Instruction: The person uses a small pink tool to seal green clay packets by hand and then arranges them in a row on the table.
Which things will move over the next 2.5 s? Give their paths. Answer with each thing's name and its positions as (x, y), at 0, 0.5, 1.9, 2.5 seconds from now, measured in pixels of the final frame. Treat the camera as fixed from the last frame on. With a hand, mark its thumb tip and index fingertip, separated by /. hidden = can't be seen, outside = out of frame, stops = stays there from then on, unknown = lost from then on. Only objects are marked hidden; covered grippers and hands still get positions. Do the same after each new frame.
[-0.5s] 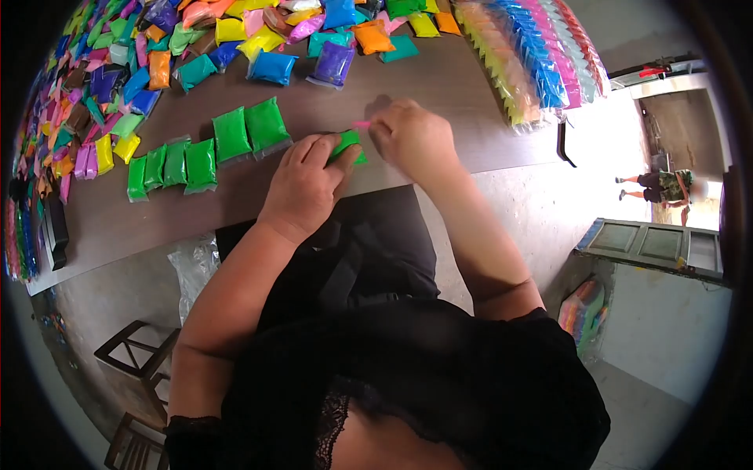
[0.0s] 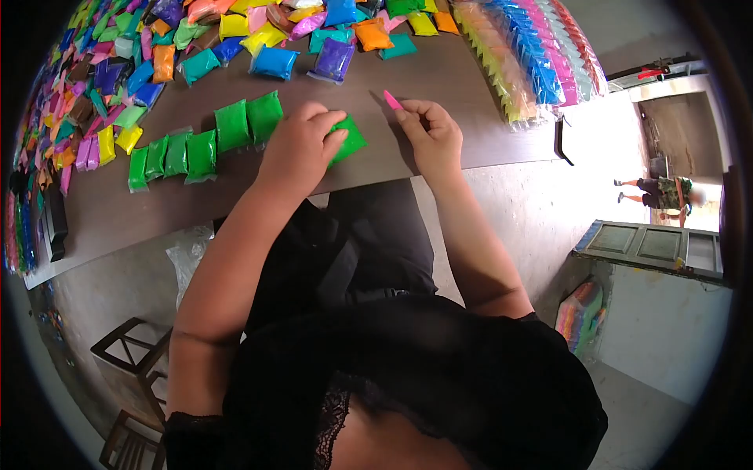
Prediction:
small pink tool: (394, 103) (362, 112) (369, 128) (347, 144)
left hand: (340, 134)/(341, 109) (341, 161)/(346, 136) (338, 170)/(349, 154) (334, 177)/(338, 153)
right hand: (398, 115)/(402, 109) (372, 117)/(374, 114) (375, 136)/(380, 136) (363, 149)/(368, 147)

